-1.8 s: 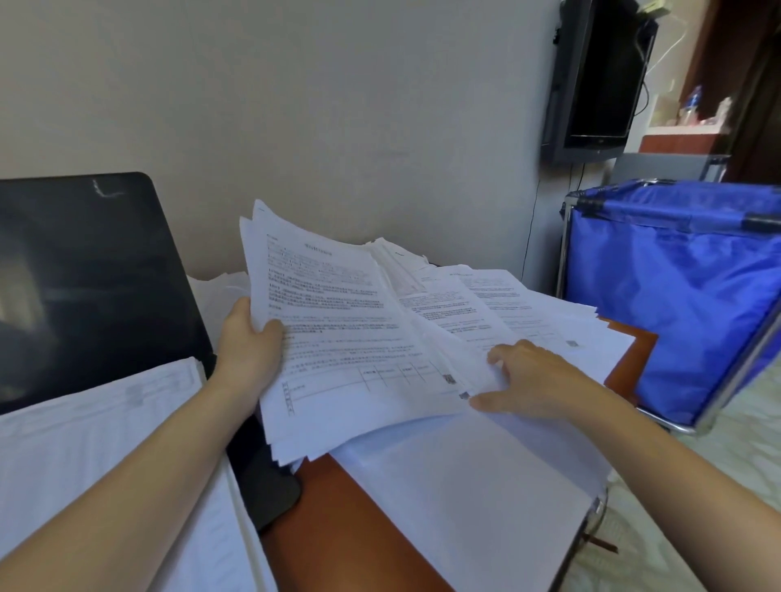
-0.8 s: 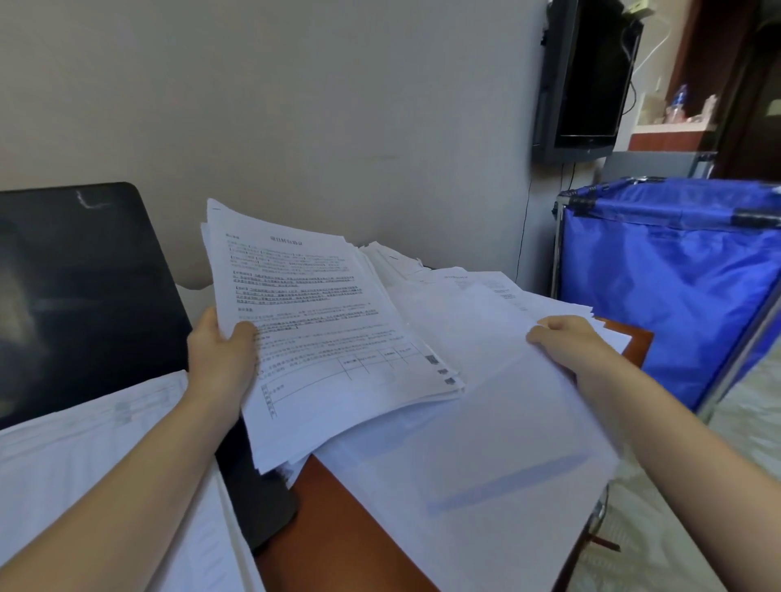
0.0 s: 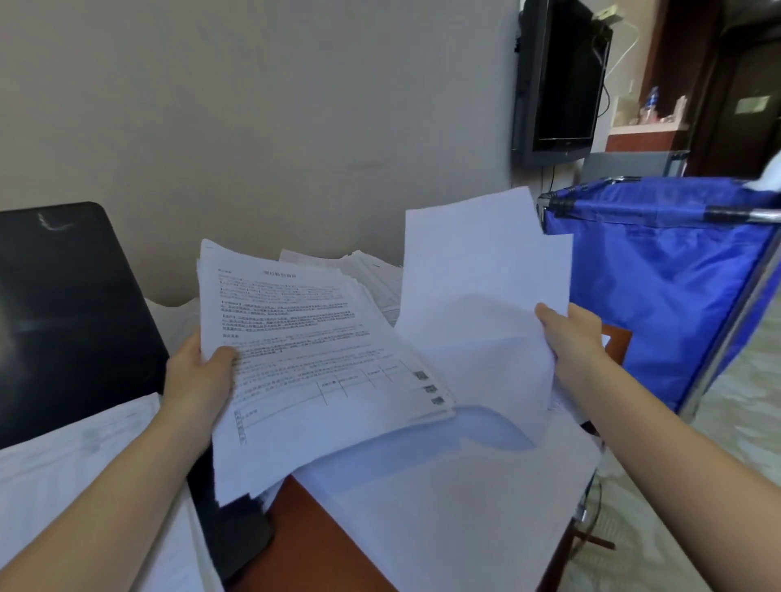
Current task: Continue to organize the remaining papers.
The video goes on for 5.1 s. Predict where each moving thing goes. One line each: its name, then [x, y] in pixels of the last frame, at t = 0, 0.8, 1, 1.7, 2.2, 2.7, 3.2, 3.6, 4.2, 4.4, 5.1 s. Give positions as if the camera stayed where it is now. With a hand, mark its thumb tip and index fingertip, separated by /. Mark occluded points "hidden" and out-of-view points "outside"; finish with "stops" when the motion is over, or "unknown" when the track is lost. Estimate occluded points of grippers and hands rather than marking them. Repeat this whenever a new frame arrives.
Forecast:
thick stack of papers: [311, 366] [323, 383] [323, 389] [338, 459] [343, 464] [326, 429] [335, 416] [335, 399] [315, 361] [308, 356] [309, 378]
blank white sheets: [482, 311] [516, 188] [479, 224] [353, 380] [354, 333] [379, 349] [341, 397] [342, 386] [319, 348] [311, 343] [312, 372]
blank white sheets: [464, 507] [464, 507] [464, 507] [464, 507] [464, 507] [464, 507] [464, 507] [464, 507] [461, 512] [467, 495] [519, 282]
left hand: [230, 344]/[235, 324] [243, 353]/[254, 347] [250, 356]/[259, 352] [297, 375]/[292, 355] [299, 355]/[295, 326] [260, 347]/[268, 347] [254, 325]/[272, 342] [257, 372]/[268, 357] [231, 344]/[241, 327] [225, 341]/[233, 322] [230, 349]/[242, 354]
right hand: [539, 308]/[535, 310] [562, 235]/[564, 229] [538, 238]/[536, 236] [409, 356]/[419, 317] [415, 343]/[416, 339] [459, 331]/[444, 315] [424, 368]/[436, 377] [449, 390]/[470, 367] [459, 415]/[463, 373] [475, 388]/[470, 377] [580, 316]/[588, 331]

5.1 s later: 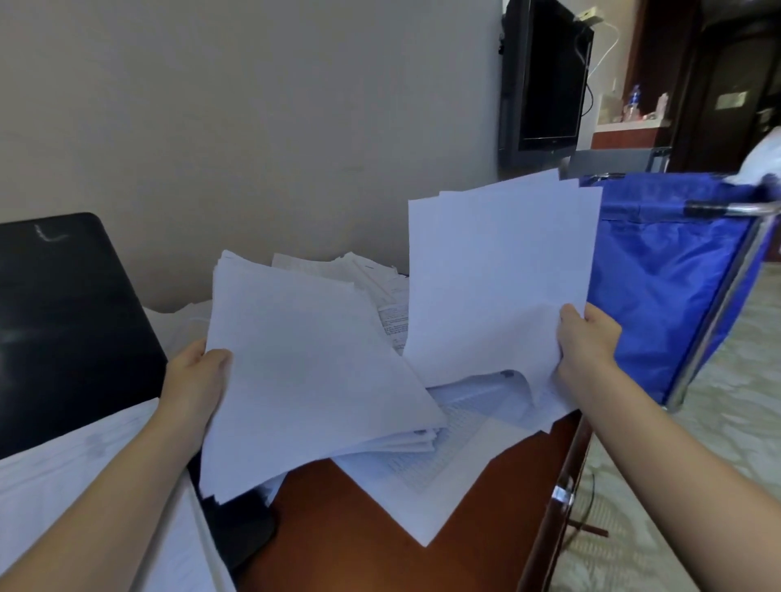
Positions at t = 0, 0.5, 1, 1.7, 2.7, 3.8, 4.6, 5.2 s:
thick stack of papers: [305, 378] [316, 399] [328, 426] [299, 374] [312, 399] [305, 382] [307, 381] [313, 398]
blank white sheets: [307, 372] [318, 393] hidden hidden hidden hidden hidden hidden
blank white sheets: [500, 281] [442, 287] [331, 411] [298, 364] [317, 388] hidden hidden hidden
printed form with QR code: [429, 335] [429, 335] [429, 335] [415, 328] [442, 275] [305, 365] [313, 368] [323, 384]
sheet printed with dense table: [427, 470] [427, 470] [427, 470] [427, 470] [427, 470] [417, 427] [489, 288] [443, 295]
left hand: [227, 353]/[239, 357] [244, 356]/[260, 363] [280, 370]/[288, 361] [232, 345]/[226, 328] [244, 356]/[246, 355] [228, 347]/[232, 337] [231, 349]/[235, 339] [248, 349]/[252, 354]
right hand: [563, 311]/[570, 325] [507, 307]/[499, 312] [399, 366]/[401, 373] [453, 327]/[452, 342] [497, 302]/[484, 302] [415, 361]/[430, 357] [549, 302]/[534, 302] [489, 315]/[484, 303]

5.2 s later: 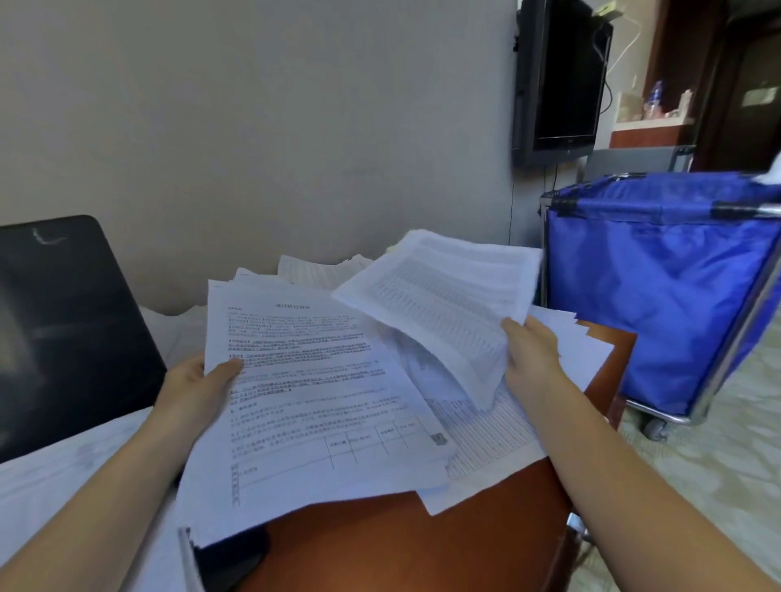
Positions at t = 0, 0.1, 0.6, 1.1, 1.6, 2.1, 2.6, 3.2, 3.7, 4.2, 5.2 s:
thick stack of papers: [311, 409] [315, 428] [325, 438] [313, 400] [320, 414] [329, 436] [336, 428] [339, 422] [327, 411] [318, 391] [329, 420]
printed form with QR code: [311, 403] [315, 428] hidden hidden hidden hidden hidden hidden hidden hidden hidden
sheet printed with dense table: [445, 305] [412, 330] [331, 414] [312, 388] [326, 401] hidden hidden hidden hidden hidden hidden
printed form with QR code: [456, 324] [456, 324] [456, 324] [453, 327] [400, 307] [330, 396] [331, 395] [331, 413] [319, 410] [317, 374] hidden
blank white sheet: hidden hidden hidden hidden hidden [425, 322] [425, 322] [424, 340] [413, 325] [486, 251] [324, 396]
left hand: [244, 357]/[248, 362] [252, 363]/[261, 369] [264, 375]/[268, 377] [231, 355]/[229, 347] [244, 364]/[248, 358] [263, 375]/[265, 367] [245, 339]/[255, 359] [256, 377]/[258, 353] [245, 365]/[250, 345] [237, 351]/[240, 339] [254, 377]/[252, 368]
right hand: [499, 323]/[493, 310] [473, 329]/[463, 317] [383, 380]/[367, 339] [438, 373]/[445, 361] [443, 309]/[430, 322] [367, 357]/[350, 362] [393, 383]/[395, 344] [440, 346]/[469, 319] [446, 344]/[462, 346] [534, 308]/[542, 325] [424, 372]/[443, 359]

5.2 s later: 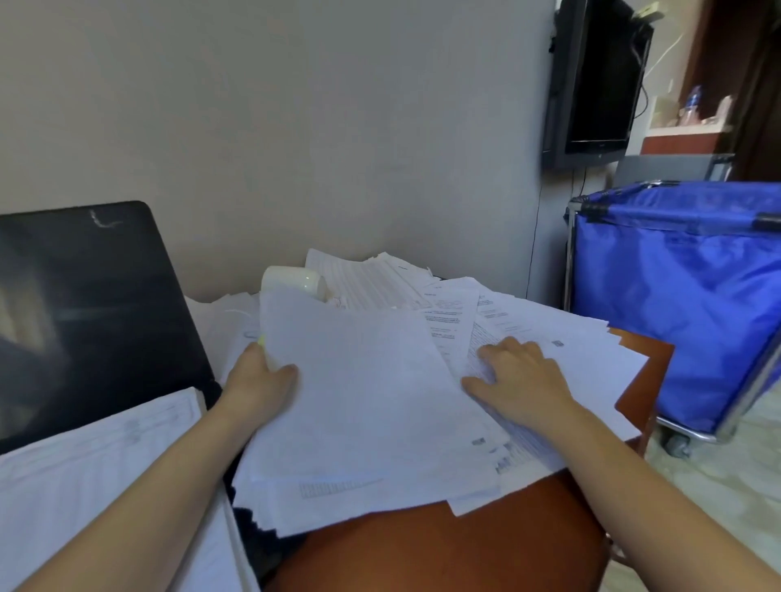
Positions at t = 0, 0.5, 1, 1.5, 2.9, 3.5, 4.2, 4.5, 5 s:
thick stack of papers: [360, 415] [354, 404] [357, 409] [360, 426] [334, 392] [352, 421] [342, 398] [344, 400] [344, 404]
sheet printed with dense table: [512, 421] [534, 425] [569, 296] [363, 410] [331, 378] hidden hidden hidden hidden
printed form with QR code: [449, 320] [449, 320] [449, 320] [449, 320] [484, 271] [349, 357] [347, 386] [350, 389] [350, 392]
left hand: [290, 368]/[287, 359] [290, 355]/[282, 342] [292, 360]/[292, 351] [302, 360]/[301, 369] [260, 353]/[260, 338] [257, 333]/[273, 353] [270, 355]/[270, 340] stops
right hand: [458, 373]/[476, 361] [506, 363]/[509, 362] [603, 292]/[596, 279] [397, 368]/[409, 357] [514, 302]/[504, 292] [410, 335]/[399, 345] [475, 336]/[512, 320] [482, 335]/[531, 316] [517, 328]/[518, 314]

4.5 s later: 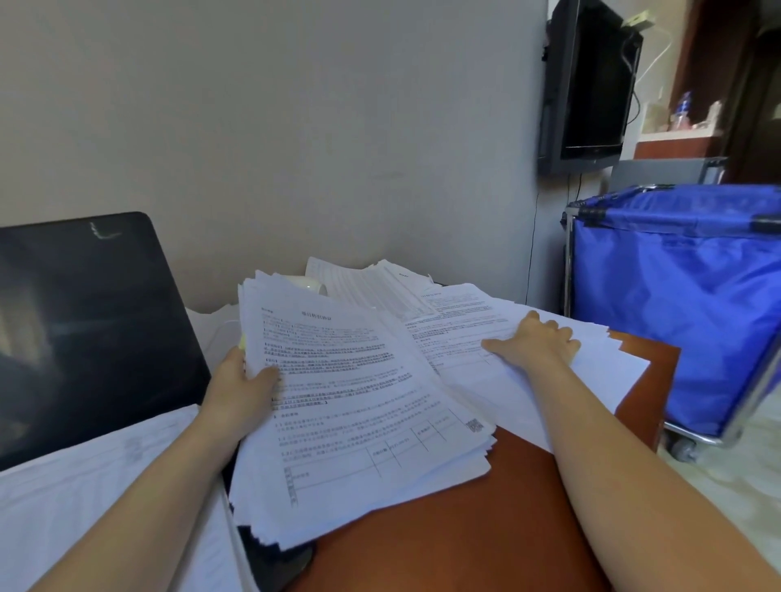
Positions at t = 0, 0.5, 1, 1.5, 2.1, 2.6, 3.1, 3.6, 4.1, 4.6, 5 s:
thick stack of papers: [348, 409] [347, 413] [344, 412] [335, 415] [349, 404] [358, 406] [347, 400] [350, 414] [363, 441] [360, 427] [360, 435]
printed form with QR code: [470, 332] [467, 328] [505, 273] [373, 346] [356, 391] [368, 394] [360, 394] [365, 409] hidden hidden hidden
blank white sheets: [512, 397] [512, 397] [512, 397] [512, 397] [512, 397] [511, 357] [523, 350] [505, 300] [431, 433] [530, 291] [449, 299]
left hand: [273, 365]/[273, 351] [273, 365]/[274, 351] [271, 362]/[272, 350] [255, 362]/[258, 350] [273, 363]/[269, 349] [292, 359]/[293, 342] [282, 352]/[282, 338] [291, 366]/[297, 359] [295, 375]/[297, 374] [295, 377]/[301, 372] [298, 377]/[302, 371]
right hand: [485, 339]/[533, 320] [519, 332]/[520, 318] [564, 308]/[554, 319] [441, 338]/[432, 338] [499, 342]/[512, 331] [510, 346]/[542, 330] [548, 338]/[539, 328] [544, 318]/[541, 307] [484, 373]/[484, 372] [559, 296]/[567, 291] [499, 299]/[500, 298]

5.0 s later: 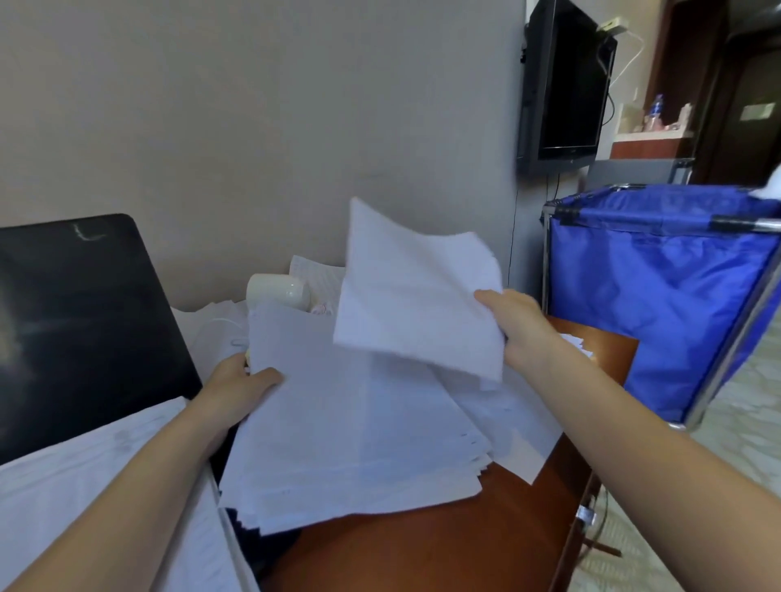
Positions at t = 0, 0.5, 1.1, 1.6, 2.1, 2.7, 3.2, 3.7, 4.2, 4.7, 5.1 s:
thick stack of papers: [342, 427] [346, 421] [326, 389] [325, 401] [336, 419] [346, 412] [343, 405] [340, 408] [351, 407] [347, 409] [344, 392]
blank white sheets: [421, 299] [339, 391] [322, 372] [322, 384] hidden hidden hidden hidden hidden hidden hidden
white sheets with pen scribble: [519, 421] [519, 421] [475, 341] [426, 284] [344, 402] [350, 400] [348, 388] [346, 390] hidden hidden hidden
blank white sheet: hidden hidden [496, 424] [496, 424] [496, 424] [496, 424] [497, 390] [451, 329] [363, 382] [348, 399] [349, 388]
left hand: [282, 373]/[286, 368] [282, 373]/[281, 361] [252, 349]/[246, 327] [254, 356]/[252, 350] [271, 352]/[264, 364] [276, 373]/[276, 360] [273, 363]/[268, 350] [276, 369]/[273, 353] [290, 361]/[282, 365] [266, 368]/[269, 361] [280, 351]/[271, 330]
right hand: [471, 297]/[472, 296] [396, 378]/[401, 358] [480, 361]/[476, 352] [477, 321]/[470, 303] [347, 381]/[345, 377] [412, 354]/[425, 336] [505, 381]/[532, 364] [479, 289]/[459, 267] [304, 439]/[300, 421] [402, 378]/[410, 369] [404, 381]/[414, 344]

